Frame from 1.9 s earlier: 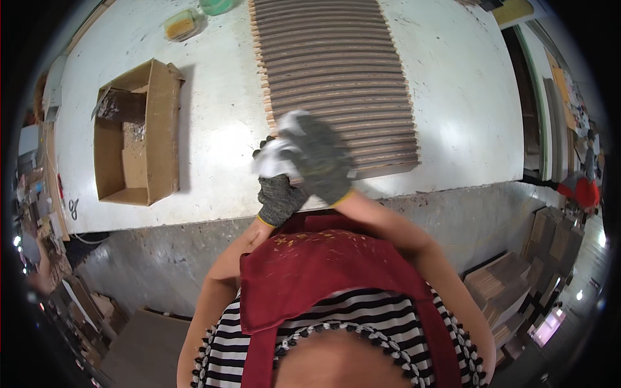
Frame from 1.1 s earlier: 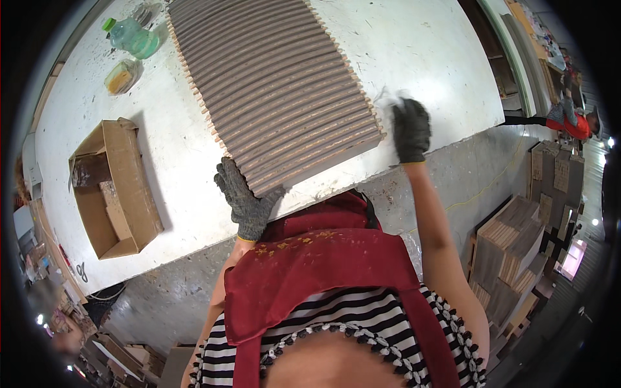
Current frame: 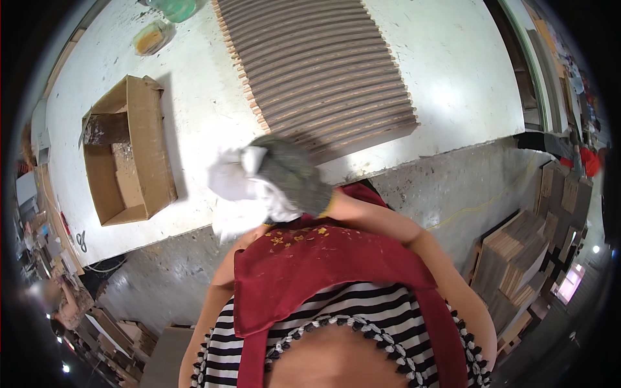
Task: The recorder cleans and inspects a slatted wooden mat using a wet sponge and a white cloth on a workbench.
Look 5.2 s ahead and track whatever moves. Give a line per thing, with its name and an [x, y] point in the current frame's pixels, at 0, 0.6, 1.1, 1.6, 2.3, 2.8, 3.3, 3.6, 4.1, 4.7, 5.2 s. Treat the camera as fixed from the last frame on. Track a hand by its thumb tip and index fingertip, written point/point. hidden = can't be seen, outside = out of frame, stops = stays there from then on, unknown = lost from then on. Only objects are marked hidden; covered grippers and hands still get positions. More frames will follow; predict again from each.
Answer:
white cloth: [247, 189] [226, 165] [358, 98] [280, 129] [272, 121] [291, 59] [338, 24] [321, 26] [302, 3] [209, 62] outside
left hand: [297, 169]/[262, 146] [289, 162]/[277, 142] [315, 167]/[266, 122] [309, 166]/[268, 124] [265, 164]/[259, 151] [246, 88]/[229, 78] [219, 66]/[210, 62] [233, 58]/[220, 54] [216, 43]/[206, 38] [208, 44]/[212, 30] [214, 15]/[204, 15]
right hand: [267, 179]/[259, 158] [256, 151]/[250, 137] [368, 100]/[373, 89] [310, 111]/[310, 98] [289, 108]/[283, 86] [304, 64]/[307, 53] [361, 3]/[366, 2] [313, 21]/[324, 23] outside [218, 33]/[209, 31] outside

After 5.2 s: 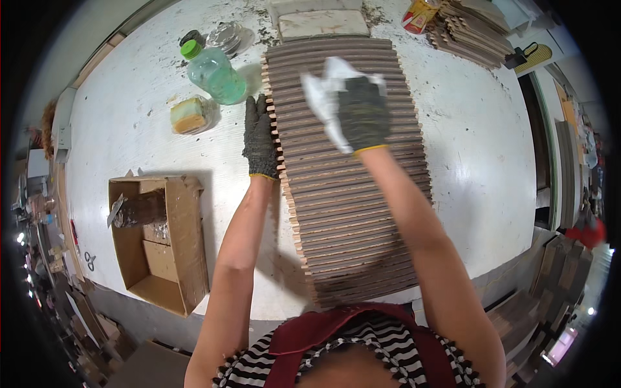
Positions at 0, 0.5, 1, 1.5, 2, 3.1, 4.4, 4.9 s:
white cloth: [330, 95] [370, 82] [260, 93] [361, 56] [274, 85] [318, 61] [269, 70] [336, 68]
left hand: [267, 111]/[255, 99] [263, 97]/[254, 83] [260, 108]/[267, 96] [262, 76]/[251, 62] [268, 80]/[264, 63] [272, 73]/[264, 57] [278, 80]/[271, 68] [266, 77]/[260, 59]
right hand: [337, 96]/[343, 92] [370, 69]/[376, 59] [265, 86]/[268, 74] [366, 53]/[379, 49] [289, 57]/[282, 51] [332, 45]/[340, 40] [277, 59]/[287, 54] [353, 55]/[349, 46]

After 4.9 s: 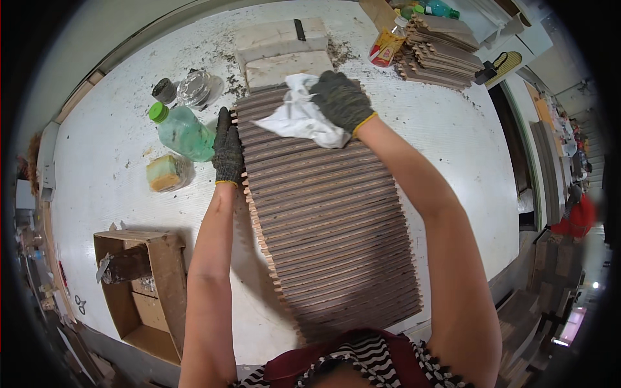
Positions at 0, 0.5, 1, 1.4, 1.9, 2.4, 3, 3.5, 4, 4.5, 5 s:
white cloth: [301, 114] [380, 102] [323, 94] [297, 90] [391, 101] [323, 105] [404, 134] [334, 113] [279, 157] [400, 145] [366, 147]
left hand: [234, 129]/[226, 109] [232, 127]/[224, 109] [238, 125]/[230, 106] [232, 126]/[222, 109] [231, 128]/[225, 111] [239, 150]/[230, 132] [240, 148]/[232, 129] [235, 152]/[228, 131] [264, 144]/[259, 131] [245, 150]/[243, 133] [236, 148]/[228, 129]
right hand: [317, 100]/[313, 90] [383, 86]/[388, 76] [294, 116]/[293, 99] [304, 114]/[300, 107] [396, 90]/[394, 77] [327, 117]/[329, 107] [405, 108]/[398, 101] [333, 135]/[337, 112] [299, 160]/[291, 143] [394, 129]/[395, 115] [367, 154]/[365, 139]

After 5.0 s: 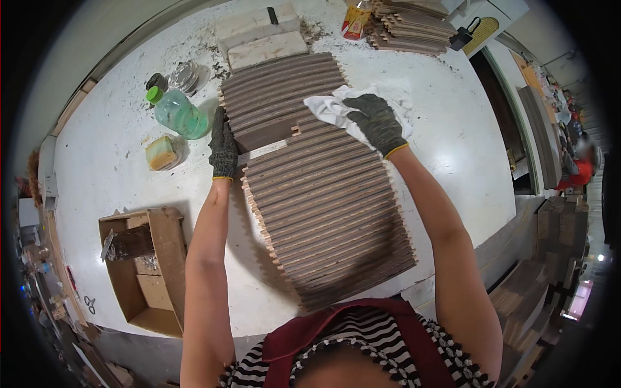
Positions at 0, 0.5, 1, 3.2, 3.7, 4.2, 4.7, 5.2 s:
white cloth: [344, 110] [397, 114] [360, 114] [390, 141] [359, 132] [283, 155] [362, 144] [409, 156]
left hand: [228, 125]/[221, 108] [226, 138]/[223, 124] [227, 137]/[230, 129] [249, 172]/[243, 155] [247, 172]/[242, 156] [244, 172]/[238, 156] [246, 171]/[242, 154] [239, 176]/[235, 156]
right hand: [347, 116]/[343, 102] [405, 107]/[408, 92] [367, 112]/[364, 102] [401, 125]/[400, 114] [353, 149]/[362, 139] [285, 180]/[283, 169] [362, 154]/[364, 141] [397, 156]/[397, 154]

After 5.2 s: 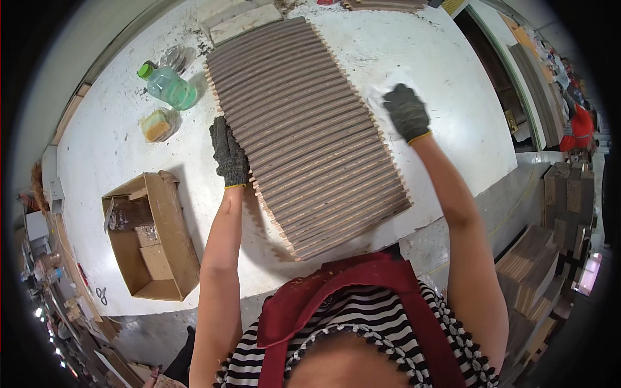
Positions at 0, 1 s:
white cloth: [388, 102] [362, 131]
left hand: [226, 140]/[220, 122] [232, 167]/[222, 154]
right hand: [375, 102]/[376, 102] [379, 127]/[382, 118]

